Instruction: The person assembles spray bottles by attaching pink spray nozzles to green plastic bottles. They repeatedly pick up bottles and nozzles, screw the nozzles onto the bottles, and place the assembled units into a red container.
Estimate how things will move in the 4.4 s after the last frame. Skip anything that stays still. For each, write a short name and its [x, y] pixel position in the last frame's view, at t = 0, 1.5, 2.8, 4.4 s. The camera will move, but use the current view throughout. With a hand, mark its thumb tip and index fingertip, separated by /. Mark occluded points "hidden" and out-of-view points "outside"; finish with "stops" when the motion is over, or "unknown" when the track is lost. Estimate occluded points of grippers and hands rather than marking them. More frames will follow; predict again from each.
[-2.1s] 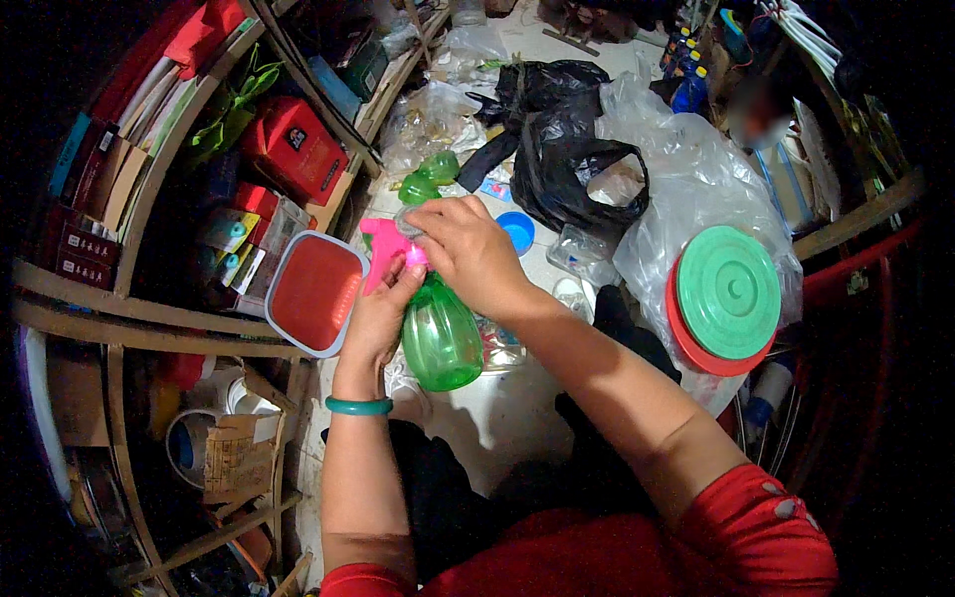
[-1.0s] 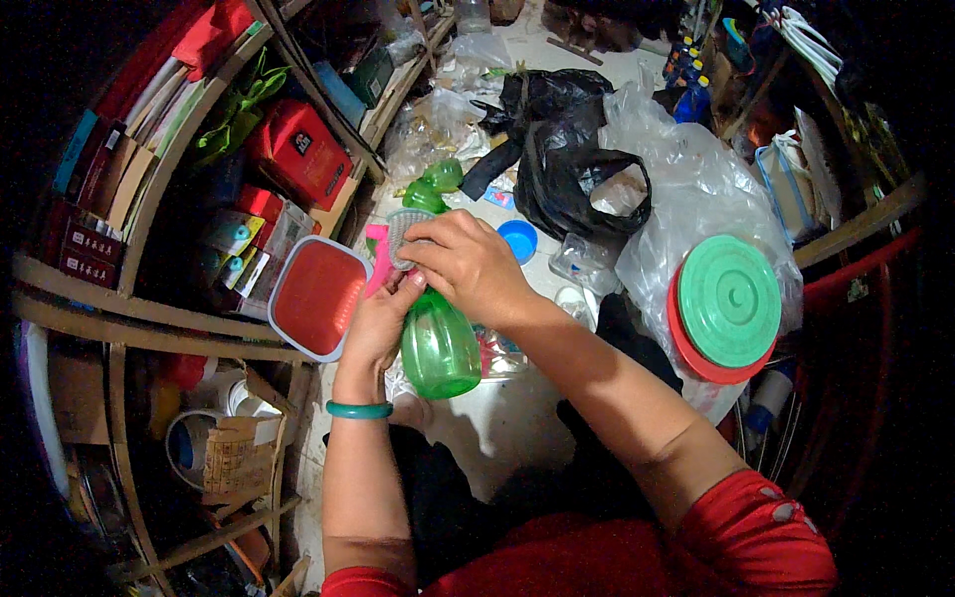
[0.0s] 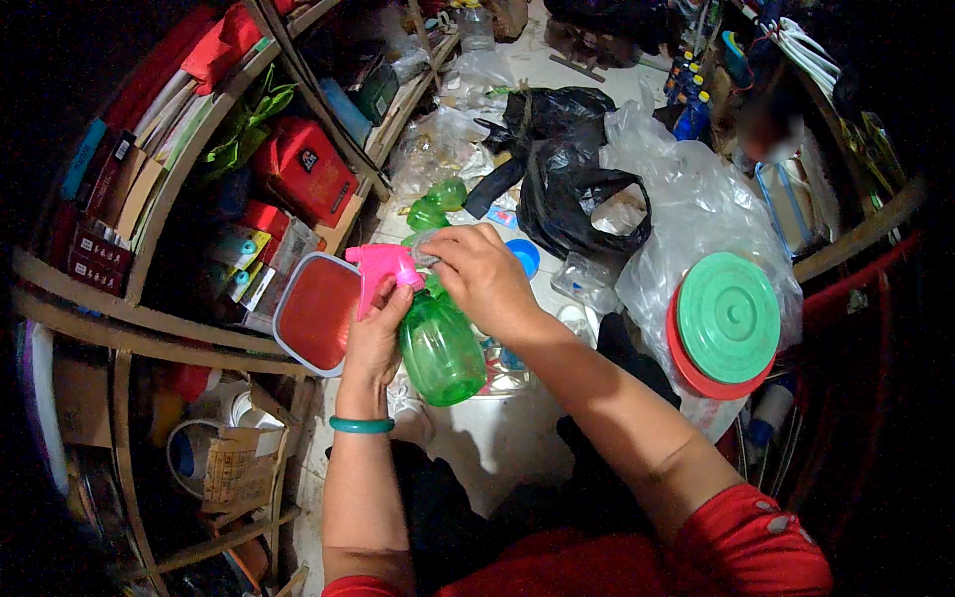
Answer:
green spray bottle with pink nozzle: [433, 331] [423, 322] [414, 322] [430, 323]
grey cleaning cloth: [424, 246] [409, 264] [464, 330] [471, 329]
left hand: [402, 284]/[404, 266] [388, 274]/[394, 264] [383, 274]/[384, 265] [409, 277]/[416, 269]
right hand: [443, 267]/[431, 248] [433, 294]/[411, 280] [431, 284]/[419, 268] [435, 268]/[431, 252]

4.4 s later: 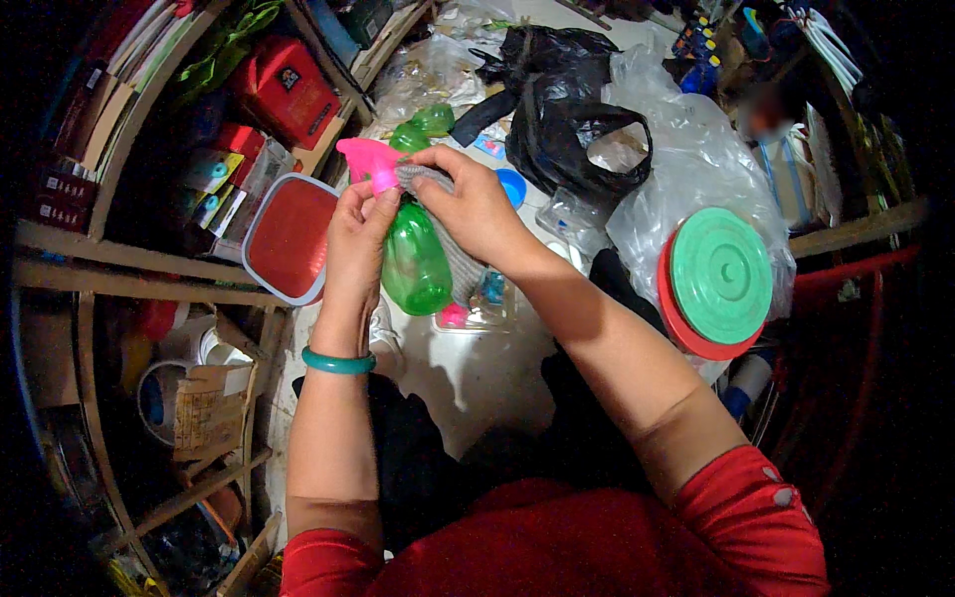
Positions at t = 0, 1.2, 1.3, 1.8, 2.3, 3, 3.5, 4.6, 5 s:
green spray bottle with pink nozzle: [410, 242] [416, 246] [414, 243] [408, 251] [391, 238] [384, 229] [384, 231] [397, 246] [398, 248]
grey cleaning cloth: [455, 251] [417, 159] [440, 144] [481, 200] [438, 164] [463, 243] [460, 228] [459, 253] [465, 256]
left hand: [390, 189]/[398, 182] [391, 194]/[402, 181] [389, 191]/[400, 178] [394, 199]/[405, 189] [359, 183]/[376, 180] [336, 176]/[359, 172] [332, 172]/[356, 169] [345, 176]/[374, 170] [346, 175]/[371, 166]
right hand: [420, 181]/[417, 164] [427, 175]/[423, 154] [451, 157]/[448, 138] [465, 138]/[461, 118] [439, 168]/[433, 150] [426, 182]/[421, 165] [435, 155]/[438, 137] [398, 194]/[391, 179] [403, 201]/[393, 187]

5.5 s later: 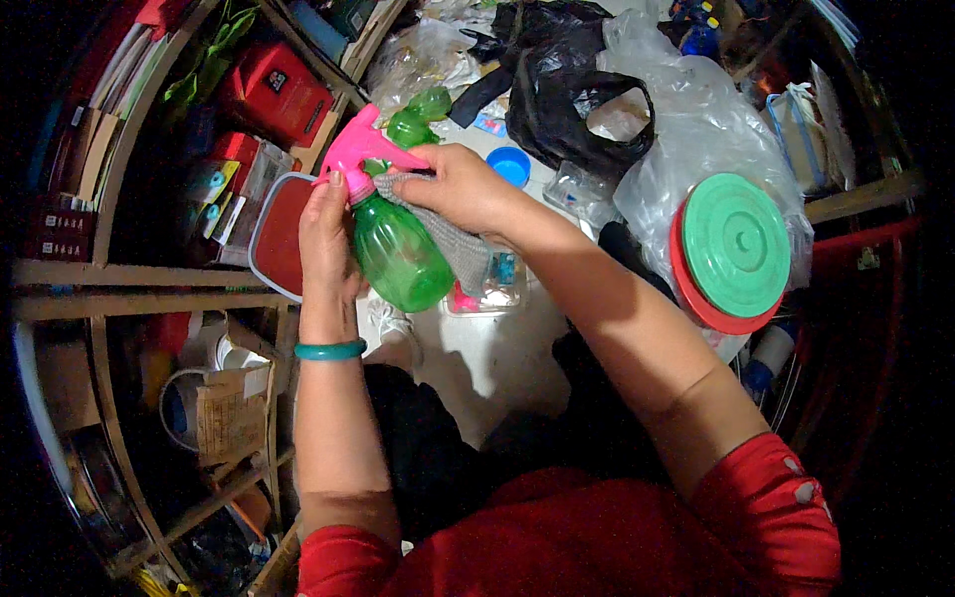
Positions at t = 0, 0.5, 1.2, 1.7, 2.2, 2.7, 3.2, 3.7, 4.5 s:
green spray bottle with pink nozzle: [389, 239] [334, 216] [329, 232] [338, 229] hidden hidden hidden hidden hidden
grey cleaning cloth: [458, 246] [480, 240] [482, 227] [457, 212] [482, 226] hidden hidden hidden hidden
left hand: [336, 170]/[361, 172] [257, 188]/[274, 180] [317, 225]/[309, 228] [343, 241]/[343, 237] [288, 181]/[287, 180] [478, 248]/[481, 200] [630, 456]/[663, 415] [613, 476]/[644, 435] [612, 497]/[645, 455]
right hand: [396, 191]/[390, 182] [423, 184]/[426, 172] [434, 162]/[435, 153] [426, 160]/[425, 154] [426, 166]/[429, 156] [443, 192]/[439, 179] [432, 204]/[421, 194] [423, 211]/[413, 199] [421, 215]/[412, 201]

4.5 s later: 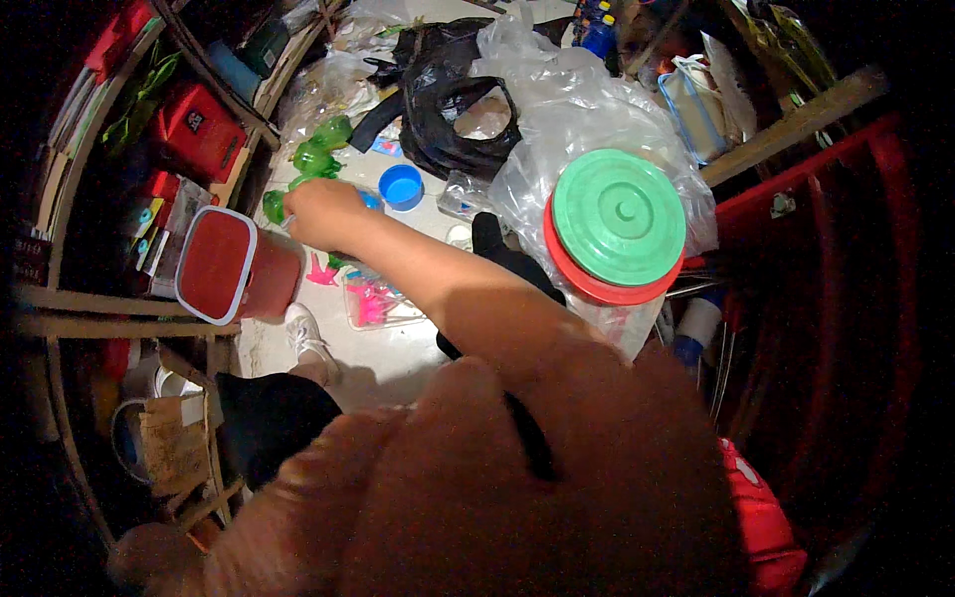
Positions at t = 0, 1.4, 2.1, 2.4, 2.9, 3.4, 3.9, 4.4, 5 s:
grey cleaning cloth: hidden hidden hidden hidden [303, 221] [305, 221] [357, 245] [355, 250] [365, 249]

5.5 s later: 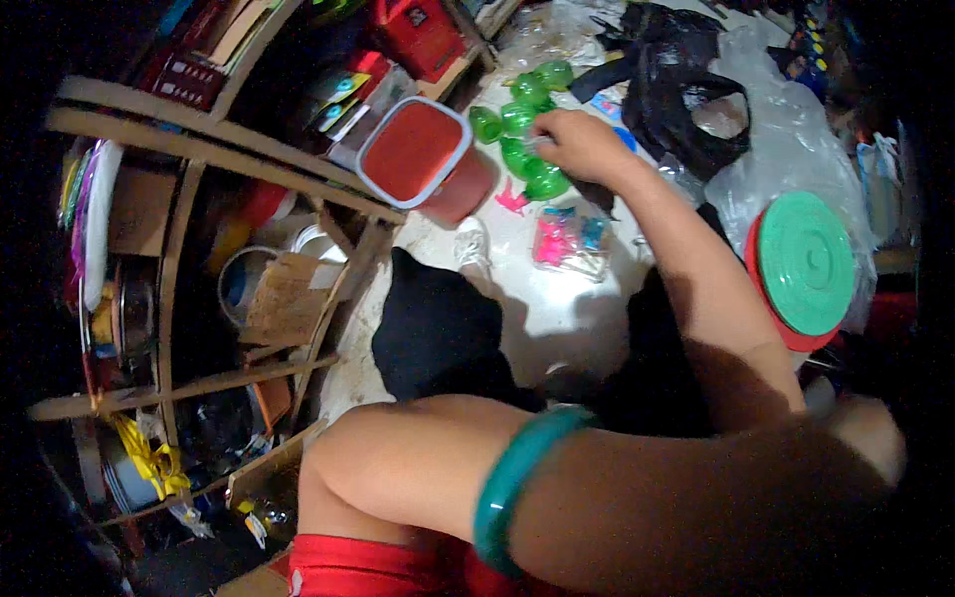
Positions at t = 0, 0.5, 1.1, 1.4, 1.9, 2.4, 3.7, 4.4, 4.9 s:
grey cleaning cloth: [589, 191] [588, 191] [586, 192] [592, 190] [596, 189] [619, 176] [601, 111] [600, 79] [591, 57]
green spray bottle with pink nozzle: [543, 185] [543, 185] [543, 185] [543, 185] [543, 185] [543, 185] [545, 182] [554, 149] [526, 53]

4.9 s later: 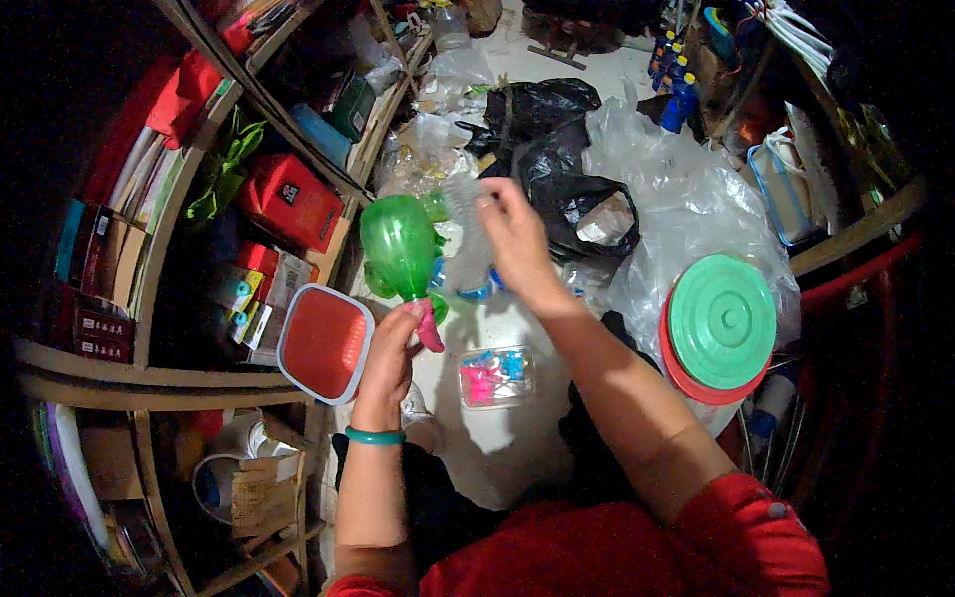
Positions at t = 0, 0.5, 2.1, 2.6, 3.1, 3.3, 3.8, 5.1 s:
grey cleaning cloth: [467, 239] [421, 235] [401, 267] [383, 265] [445, 289] [457, 293] [454, 304] [455, 317]
green spray bottle with pink nozzle: [403, 257] [427, 294] [401, 301] [378, 298] [379, 284] [384, 284] [392, 295] [391, 301]
left hand: [412, 313]/[426, 307] [449, 340]/[461, 342] [402, 293]/[380, 265] [376, 285]/[368, 271] [337, 286]/[349, 269] [340, 284]/[351, 266] [357, 285]/[361, 263] [351, 280]/[351, 261]
right hand: [480, 204]/[479, 191] [439, 245]/[431, 226] [418, 271]/[410, 257] [404, 296]/[391, 267] [440, 240]/[430, 238] [440, 238]/[425, 239] [430, 252]/[420, 250] [428, 264]/[420, 272]

